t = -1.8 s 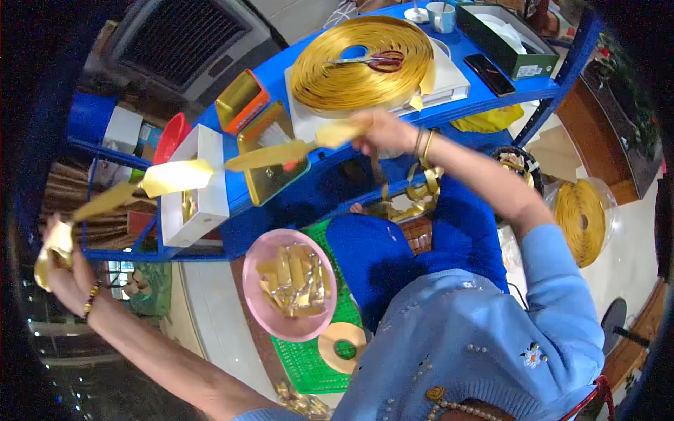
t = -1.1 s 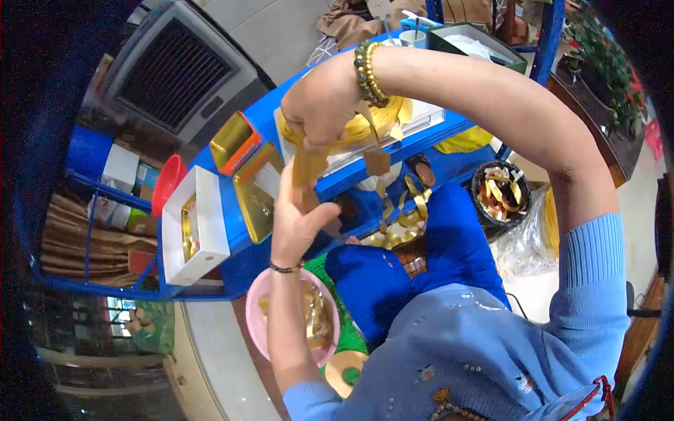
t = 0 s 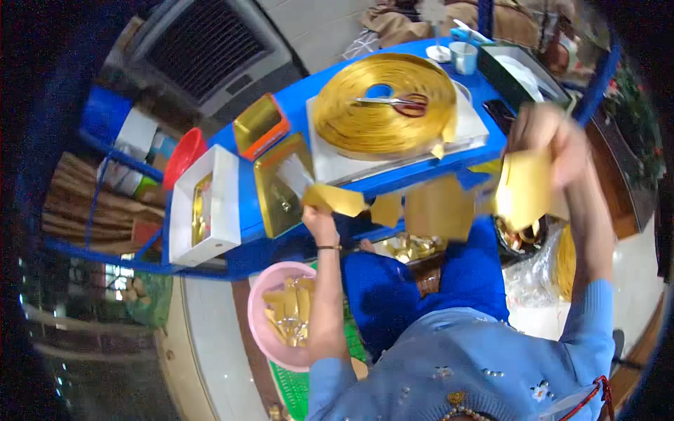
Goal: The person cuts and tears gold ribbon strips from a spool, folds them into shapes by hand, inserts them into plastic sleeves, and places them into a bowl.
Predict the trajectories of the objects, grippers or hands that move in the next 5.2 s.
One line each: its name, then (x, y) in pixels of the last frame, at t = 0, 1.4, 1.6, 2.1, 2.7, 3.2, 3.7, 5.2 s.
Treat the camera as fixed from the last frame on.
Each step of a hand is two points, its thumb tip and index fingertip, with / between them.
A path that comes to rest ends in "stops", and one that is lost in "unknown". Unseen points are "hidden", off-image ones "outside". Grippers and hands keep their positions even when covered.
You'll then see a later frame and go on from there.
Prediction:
notched gold ribbon strip: (421, 207) (375, 206) (373, 205) (380, 198) (318, 193) (381, 209) (334, 202) (271, 214)
left hand: (324, 195)/(321, 189) (372, 198)/(380, 185) (373, 197)/(382, 193) (393, 201)/(393, 192) (265, 156)/(285, 153) (359, 192)/(381, 182) (342, 183)/(364, 177) (225, 176)/(255, 165)
right hand: (551, 190)/(531, 186) (389, 223)/(388, 223) (400, 203)/(402, 180) (384, 190)/(377, 181) (386, 234)/(382, 233) (378, 201)/(373, 198) (395, 249)/(370, 225) (396, 250)/(388, 250)

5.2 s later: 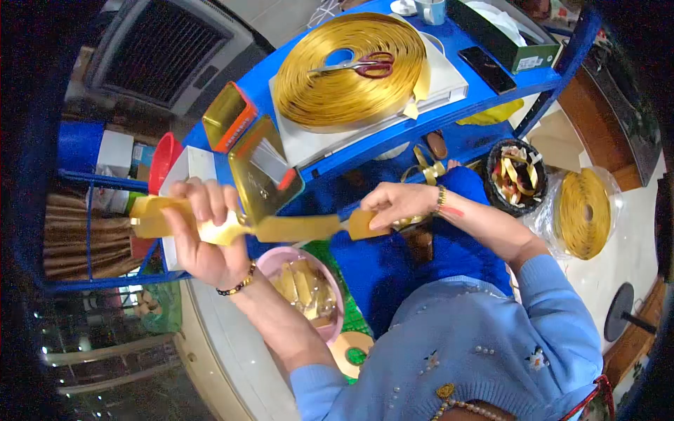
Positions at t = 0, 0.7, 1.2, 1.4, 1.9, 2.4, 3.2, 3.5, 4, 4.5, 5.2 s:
notched gold ribbon strip: (221, 226) (333, 179) (319, 182) (310, 185) (345, 179) (266, 191) (229, 220) (250, 225) (274, 216) (322, 186) (325, 193)
left hand: (159, 208)/(182, 190) (343, 195)/(334, 147) (300, 173)/(330, 157) (290, 175)/(327, 162) (371, 192)/(370, 175) (272, 191)/(301, 178) (199, 215)/(218, 193) (204, 222)/(218, 206) (234, 201)/(260, 185) (305, 201)/(328, 162) (315, 184)/(338, 167)
right hand: (372, 231)/(364, 230) (343, 184)/(340, 180) (363, 191)/(336, 147) (359, 197)/(333, 156) (332, 179)/(316, 145) (358, 210)/(326, 204) (333, 235)/(331, 230) (365, 205)/(371, 203) (360, 230)/(359, 226) (339, 189)/(336, 187) (351, 185)/(344, 153)

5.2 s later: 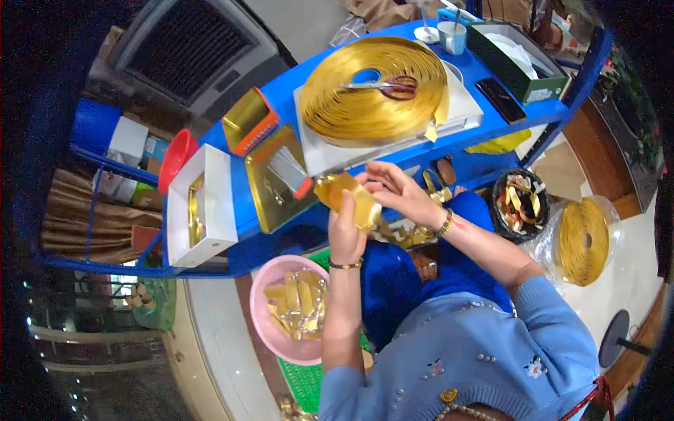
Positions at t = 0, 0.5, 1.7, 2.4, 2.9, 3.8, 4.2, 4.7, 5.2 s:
notched gold ribbon strip: (350, 200) (371, 213) (254, 283) (358, 257) (371, 260) (366, 254) (377, 239) (387, 246) (381, 241)
red-handled scissors: (386, 87) (386, 87) (386, 87) (386, 87) (390, 88) (381, 84) (464, 240) (430, 263) (430, 238)
left hand: (343, 190)/(365, 177) (383, 210)/(389, 199) (240, 271)/(255, 263) (366, 260)/(368, 253) (376, 267)/(377, 272) (375, 259)/(378, 264) (387, 241)/(388, 247) (397, 249)/(398, 250) (393, 241)/(394, 242)
right hand: (375, 194)/(370, 166) (363, 201)/(350, 172) (386, 244)/(389, 238) (400, 245)/(399, 241) (411, 100)/(411, 93) (388, 91)/(399, 90) (480, 264)/(477, 266) (444, 286)/(443, 282) (440, 261)/(452, 254)

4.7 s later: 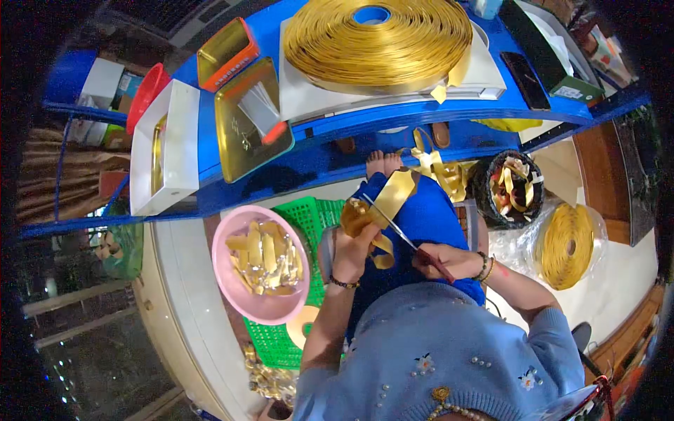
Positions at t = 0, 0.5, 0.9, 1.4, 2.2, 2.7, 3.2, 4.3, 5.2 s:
notched gold ribbon strip: (363, 218) (357, 211) (279, 163) (292, 157) (369, 178) (383, 191) (377, 196) (383, 217) (391, 201)
red-handled scissors: (411, 244) (416, 218) (390, 33) stops
left hand: (375, 225)/(376, 224) (371, 214)/(372, 214) (292, 157)/(309, 147) (284, 141)/(323, 134) (389, 183)/(399, 187) (404, 200)/(414, 202) (392, 194)/(403, 193) (401, 198)/(405, 204) (406, 208)/(394, 170)
right hand: (423, 275)/(421, 268) (424, 249)/(438, 243) (401, 44)/(411, 35) (361, 195)/(339, 156) (370, 157)/(358, 126) (377, 184)/(367, 141) (385, 179)/(383, 134) (388, 203)/(361, 180) (397, 212)/(390, 159)

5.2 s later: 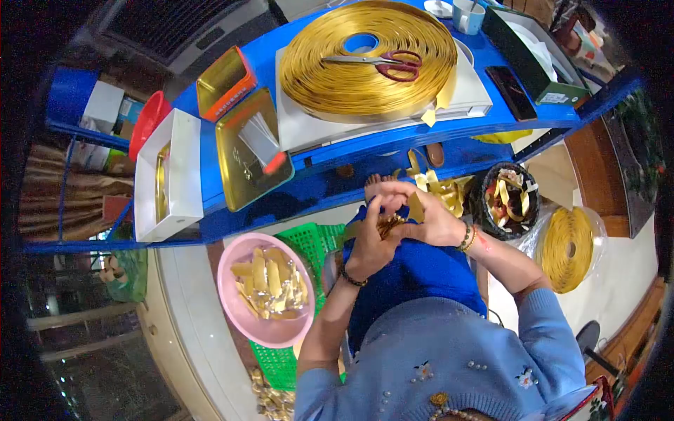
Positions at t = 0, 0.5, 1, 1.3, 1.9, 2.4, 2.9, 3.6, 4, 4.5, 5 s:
notched gold ribbon strip: (388, 224) (377, 226) (383, 225) (385, 221) (386, 231) (387, 234) (383, 241) (380, 215) (385, 205) (390, 228) (386, 224)
left hand: (402, 229)/(389, 195) (384, 220)/(393, 216) (389, 220)/(399, 222) (390, 219)/(395, 210) (393, 226)/(402, 224) (400, 235)/(405, 228) (395, 227)/(398, 229) (387, 215)/(380, 209) (396, 219)/(366, 192) (390, 224)/(390, 220) (385, 216)/(392, 208)
right hand: (394, 234)/(384, 185) (397, 206)/(402, 171) (393, 213)/(387, 199) (400, 218)/(398, 210) (389, 209)/(384, 191) (391, 219)/(375, 198) (392, 224)/(373, 215) (379, 229)/(386, 219) (379, 209)/(386, 210) (386, 214)/(390, 211) (385, 222)/(381, 193)

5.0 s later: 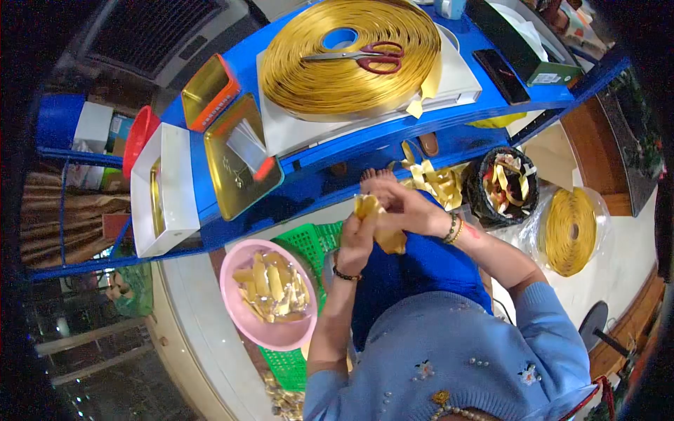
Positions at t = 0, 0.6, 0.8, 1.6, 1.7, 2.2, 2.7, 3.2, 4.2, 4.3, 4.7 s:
notched gold ribbon strip: (379, 223) (369, 233) (388, 237) (408, 288) (409, 289) (406, 287) (402, 272) (398, 271) (369, 241) (368, 239) (363, 236)
left hand: (376, 215)/(384, 206) (365, 222)/(376, 212) (391, 231)/(403, 227) (416, 272)/(420, 274) (417, 276)/(420, 277) (416, 270)/(421, 276) (411, 260)/(418, 262) (406, 267)/(405, 251) (364, 227)/(375, 216) (358, 227)/(367, 212) (333, 219)/(345, 207)
right hand: (377, 221)/(372, 192) (397, 238)/(394, 221) (389, 228)/(383, 214) (405, 271)/(389, 261) (403, 272)/(390, 263) (400, 269)/(397, 260) (403, 258)/(394, 233) (390, 254)/(386, 243) (379, 251)/(378, 250) (380, 249)/(381, 249) (378, 253)/(387, 229)

